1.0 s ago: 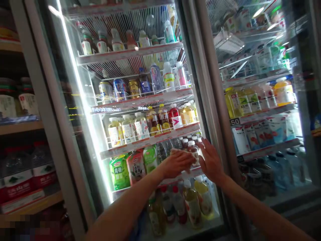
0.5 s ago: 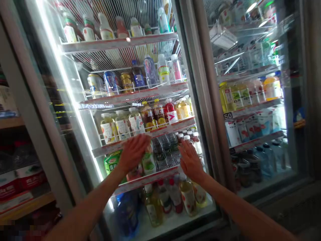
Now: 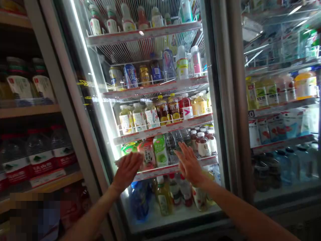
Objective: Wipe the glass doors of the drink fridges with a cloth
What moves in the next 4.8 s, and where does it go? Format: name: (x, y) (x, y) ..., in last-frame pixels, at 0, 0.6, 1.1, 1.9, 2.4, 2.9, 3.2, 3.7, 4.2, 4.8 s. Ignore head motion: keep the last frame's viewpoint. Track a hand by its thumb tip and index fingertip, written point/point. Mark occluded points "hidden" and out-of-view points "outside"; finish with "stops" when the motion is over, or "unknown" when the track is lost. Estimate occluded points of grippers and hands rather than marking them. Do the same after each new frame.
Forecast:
beige cleaning cloth: (126, 159) (144, 170) (148, 144) (181, 149) (186, 139) (218, 147) (204, 158) (199, 161) (144, 194) (143, 159)
left hand: (136, 170)/(143, 162) (145, 172)/(154, 167) (157, 158)/(163, 149) (177, 151)/(187, 146) (181, 149)/(182, 137) (168, 173)/(164, 159) (163, 180)/(162, 167) (144, 193)/(140, 180) (126, 204)/(121, 190) (125, 199)/(120, 185)
right hand: (181, 162)/(174, 152) (181, 167)/(174, 158) (190, 166)/(182, 156) (199, 163)/(195, 150) (185, 158)/(184, 145) (203, 161)/(206, 149) (197, 172)/(196, 160) (188, 179)/(189, 166) (143, 201)/(136, 188) (141, 182)/(137, 169)

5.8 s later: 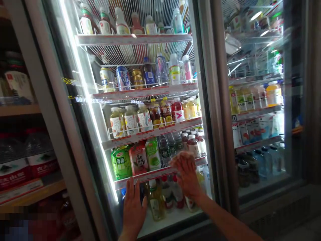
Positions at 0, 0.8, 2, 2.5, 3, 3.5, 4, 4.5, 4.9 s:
beige cleaning cloth: (183, 160) (180, 128) (130, 150) (97, 137) (112, 111) (108, 84) (89, 90) (180, 73) (201, 69)
left hand: (142, 194)/(138, 180) (132, 185)/(125, 171) (136, 157)/(129, 144) (118, 141)/(113, 130) (116, 114)/(115, 103) (117, 101)/(111, 84) (98, 113)/(75, 94) (100, 107)/(84, 98) (103, 109)/(84, 97)
right hand: (185, 167)/(185, 155) (168, 148)/(166, 137) (146, 163)/(136, 157) (164, 147)/(156, 139) (151, 117)/(144, 102) (117, 101)/(108, 86) (86, 106)/(80, 98) (170, 79)/(169, 75) (185, 76)/(184, 68)

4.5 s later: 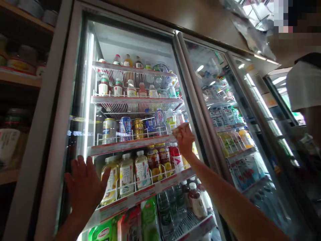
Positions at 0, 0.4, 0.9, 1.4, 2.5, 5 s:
beige cleaning cloth: (182, 130) (197, 127) (147, 122) (93, 154) (136, 156) outside
left hand: (106, 168)/(87, 156) (107, 168)/(88, 157) (106, 171)/(87, 158) (80, 209)/(71, 191) (93, 222)/(80, 207) unknown
right hand: (175, 135)/(173, 130) (185, 131)/(183, 124) (146, 135)/(143, 127) (95, 165)/(83, 159) (133, 174)/(126, 164) outside

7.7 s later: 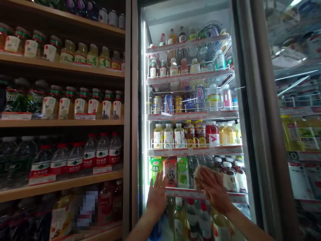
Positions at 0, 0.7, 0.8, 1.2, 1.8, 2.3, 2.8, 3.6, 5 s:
beige cleaning cloth: (206, 177) (233, 182) (229, 170) (177, 170) (156, 183) (172, 147) (184, 140) (215, 130) (165, 133)
left hand: (160, 192)/(167, 175) (160, 195)/(167, 177) (159, 197)/(166, 178) (140, 199)/(142, 180) (134, 208)/(140, 187) (149, 174)/(153, 157) (152, 170)/(154, 155) (154, 169)/(157, 153) (138, 168)/(141, 151)
right hand: (204, 187)/(194, 177) (229, 193)/(229, 181) (222, 187)/(223, 175) (176, 182)/(170, 169) (157, 202)/(149, 193) (170, 157)/(166, 147) (184, 145)/(183, 136) (200, 139)/(200, 130) (162, 141)/(157, 135)

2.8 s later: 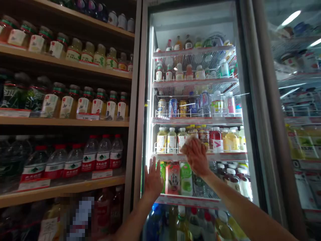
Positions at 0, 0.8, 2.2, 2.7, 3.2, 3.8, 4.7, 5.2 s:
beige cleaning cloth: (192, 147) (224, 137) (173, 138) (206, 143) (182, 160) (166, 162) (171, 168) hidden
left hand: (158, 177)/(160, 162) (160, 176)/(163, 160) (144, 175)/(147, 157) (173, 159)/(168, 149) (185, 166)/(182, 166) (167, 165)/(167, 163) (167, 161)/(166, 158) unknown
right hand: (192, 152)/(190, 142) (209, 146)/(208, 137) (169, 147)/(164, 141) (207, 139)/(201, 140) (190, 155)/(184, 157) (169, 167)/(167, 159) (173, 163)/(173, 155) unknown

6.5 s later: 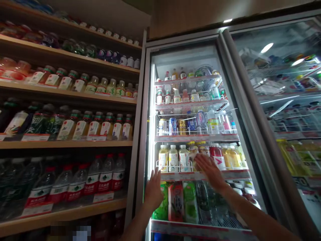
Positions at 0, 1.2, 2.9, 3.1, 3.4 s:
beige cleaning cloth: (199, 161) (200, 158) (157, 163) (172, 169) (170, 167)
left hand: (156, 193)/(159, 171) (158, 190)/(160, 171) (169, 172)/(163, 160) (177, 177)/(175, 164) (175, 179)/(172, 165)
right hand: (204, 166)/(195, 157) (204, 165)/(196, 156) (210, 163)/(211, 151) (212, 167)/(210, 154) (209, 170)/(211, 157)

